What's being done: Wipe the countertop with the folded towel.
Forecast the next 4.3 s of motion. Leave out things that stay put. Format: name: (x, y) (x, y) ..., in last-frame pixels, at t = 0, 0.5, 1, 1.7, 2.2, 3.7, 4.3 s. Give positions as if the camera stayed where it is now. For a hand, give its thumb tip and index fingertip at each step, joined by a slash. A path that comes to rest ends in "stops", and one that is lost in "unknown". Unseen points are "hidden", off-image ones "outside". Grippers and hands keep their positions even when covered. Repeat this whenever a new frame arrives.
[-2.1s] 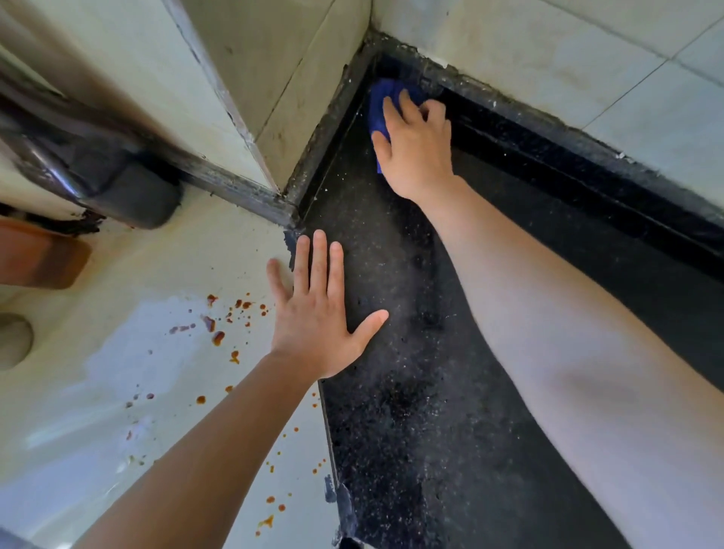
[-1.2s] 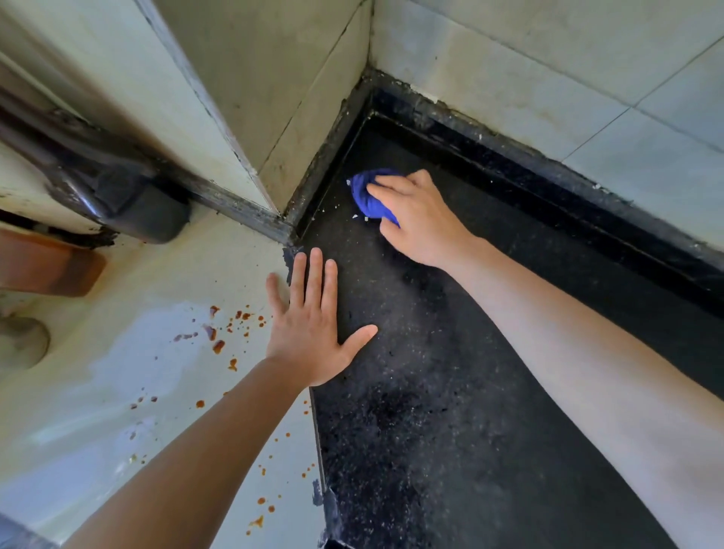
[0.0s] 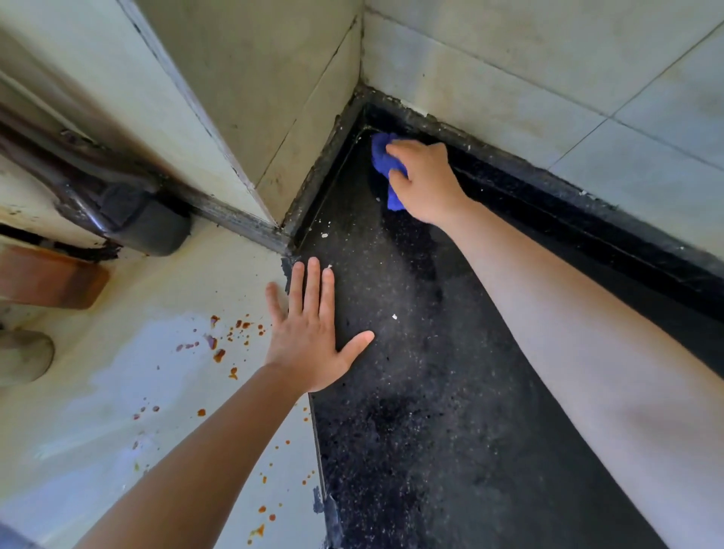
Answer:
blue towel: (386, 161) (385, 152) (368, 149) (463, 202) (382, 205) (405, 240) (379, 322)
left hand: (371, 327)/(326, 267) (371, 327)/(326, 267) (370, 326)/(326, 267) (370, 327)/(327, 267) (371, 326)/(327, 267) (359, 420)/(325, 376) (360, 425)/(327, 377)
right hand: (398, 168)/(395, 169) (395, 159)/(389, 150) (380, 157)/(372, 141) (461, 219)/(452, 196) (396, 221)/(377, 202) (428, 252)/(414, 219) (412, 331)/(386, 311)

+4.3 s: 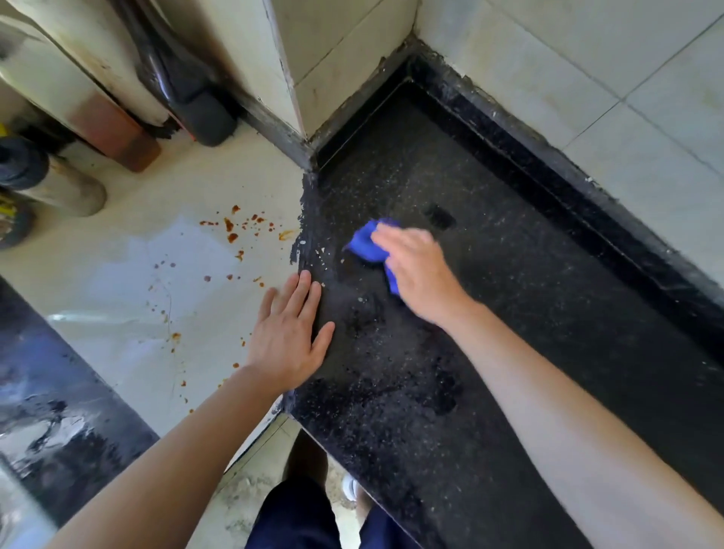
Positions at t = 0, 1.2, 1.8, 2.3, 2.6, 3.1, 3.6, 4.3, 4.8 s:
blue towel: (371, 245) (413, 225) (300, 465) (485, 274) (362, 424) (532, 361) (381, 507) (421, 484) outside
left hand: (332, 318)/(315, 280) (284, 421)/(267, 377) (274, 414)/(271, 379) (284, 448)/(282, 396) (282, 437)/(283, 394) (286, 438)/(282, 413) (279, 433)/(275, 430) (298, 463)/(285, 412) outside/(486, 547)
right hand: (397, 258)/(379, 237) (430, 243)/(419, 215) (321, 485)/(294, 465) (488, 295)/(493, 266) (383, 462)/(360, 435) (530, 385)/(539, 353) (418, 524)/(404, 485) (443, 527)/(435, 484) outside

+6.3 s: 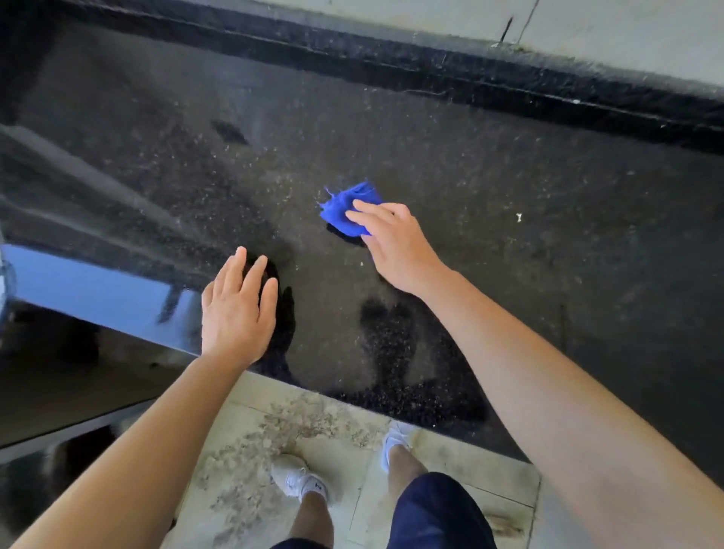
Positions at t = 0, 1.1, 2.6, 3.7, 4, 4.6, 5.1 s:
blue towel: (350, 211) (95, 228) outside outside outside outside outside
left hand: (269, 281)/(258, 259) outside outside outside outside outside outside
right hand: (373, 239)/(355, 216) (89, 261)/(112, 229) outside outside outside outside outside

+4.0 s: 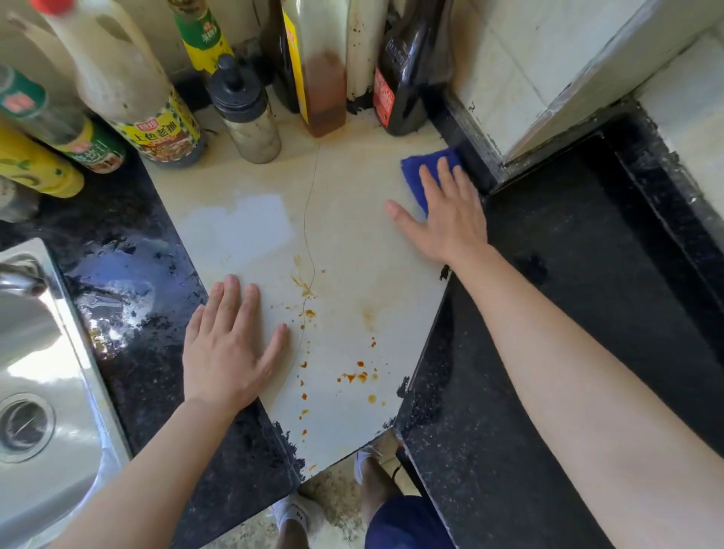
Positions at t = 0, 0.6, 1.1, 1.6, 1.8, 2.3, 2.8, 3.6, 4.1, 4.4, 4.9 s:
blue towel: (430, 175) (329, 150) (366, 255) (249, 285) (300, 209) (363, 278) (329, 386) (423, 313) (328, 433) (371, 352) (385, 311)
left hand: (280, 324)/(246, 286) (277, 326)/(248, 286) (273, 323)/(248, 284) (176, 359)/(158, 335) (183, 363)/(158, 329) (182, 368)/(157, 330) (197, 377)/(162, 338) (207, 464)/(181, 423) (194, 453)/(182, 424) (192, 456)/(182, 422) (149, 420)/(128, 400)
right hand: (390, 205)/(426, 167) (330, 175)/(327, 142) (366, 261)/(371, 226) (246, 302)/(258, 247) (290, 216)/(324, 175) (358, 289)/(388, 242) (329, 403)/(333, 349) (413, 321)/(439, 284) (332, 456)/(327, 400) (356, 367)/(385, 326) (377, 320)/(401, 277)

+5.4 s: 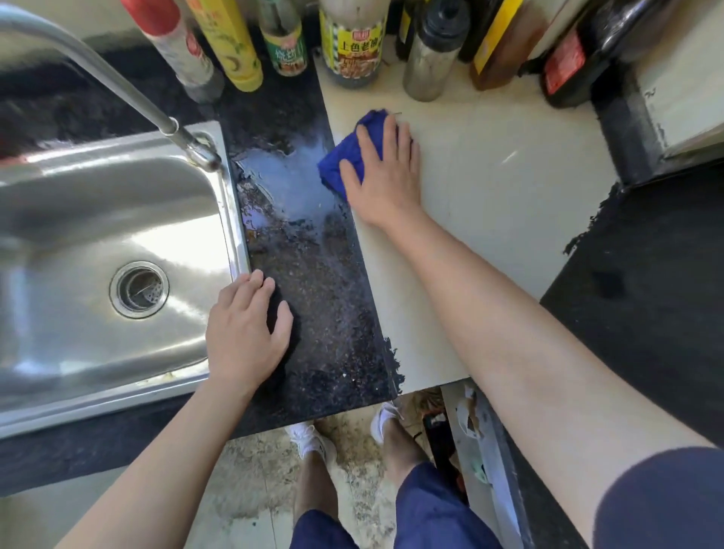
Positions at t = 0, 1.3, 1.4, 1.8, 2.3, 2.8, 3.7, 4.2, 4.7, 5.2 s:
blue towel: (353, 155) (276, 261) (291, 283) (254, 217) (300, 186) (323, 367) (188, 448) (118, 456) (110, 453) (186, 399)
left hand: (279, 303)/(262, 285) (225, 347)/(200, 319) (230, 347)/(209, 320) (230, 345)/(208, 316) (237, 345)/(203, 312) (240, 364)/(197, 317) (87, 494)/(58, 454) outside (20, 491)/(3, 455) outside
right hand: (346, 166)/(366, 133) (277, 279)/(267, 241) (293, 304)/(279, 266) (246, 234)/(245, 193) (298, 193)/(301, 153) (325, 386)/(325, 337) (182, 466)/(190, 413) (129, 475)/(114, 430) (104, 460)/(117, 417) (178, 401)/(201, 357)

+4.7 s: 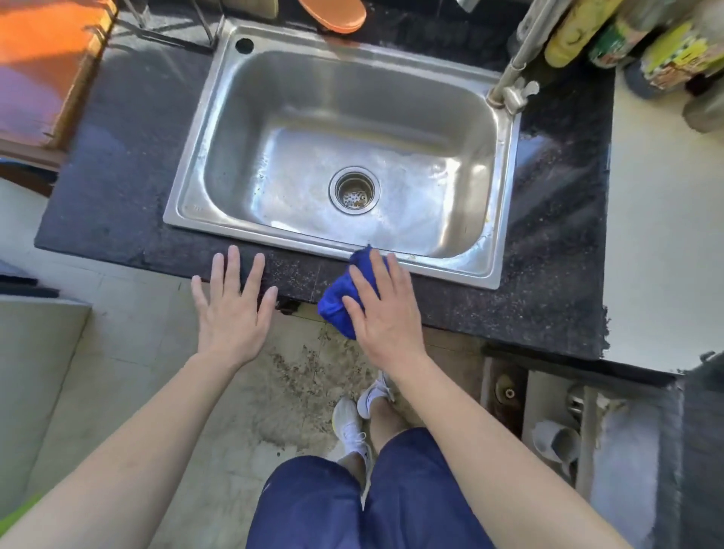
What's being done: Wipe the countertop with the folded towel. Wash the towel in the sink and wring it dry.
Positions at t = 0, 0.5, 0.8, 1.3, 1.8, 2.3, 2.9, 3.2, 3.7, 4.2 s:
blue towel: (350, 294) (420, 281) (260, 285) (112, 239) (254, 257) (325, 282) (441, 277) (480, 158) (442, 119) (452, 104)
left hand: (269, 292)/(255, 261) (251, 281)/(243, 254) (172, 268)/(162, 243) (45, 239)/(31, 212) (154, 236)/(164, 215) (218, 242)/(211, 214) (329, 209)/(319, 189) (353, 125)/(341, 109) (353, 90)/(357, 52) (421, 96)/(410, 96)
right hand: (351, 296)/(359, 270) (424, 276)/(440, 253) (259, 298)/(267, 259) (113, 244)/(125, 209) (247, 262)/(274, 232) (319, 295)/(344, 256) (461, 252)/(450, 257) (511, 134)/(504, 125) (479, 110)/(471, 110) (494, 118)/(481, 126)

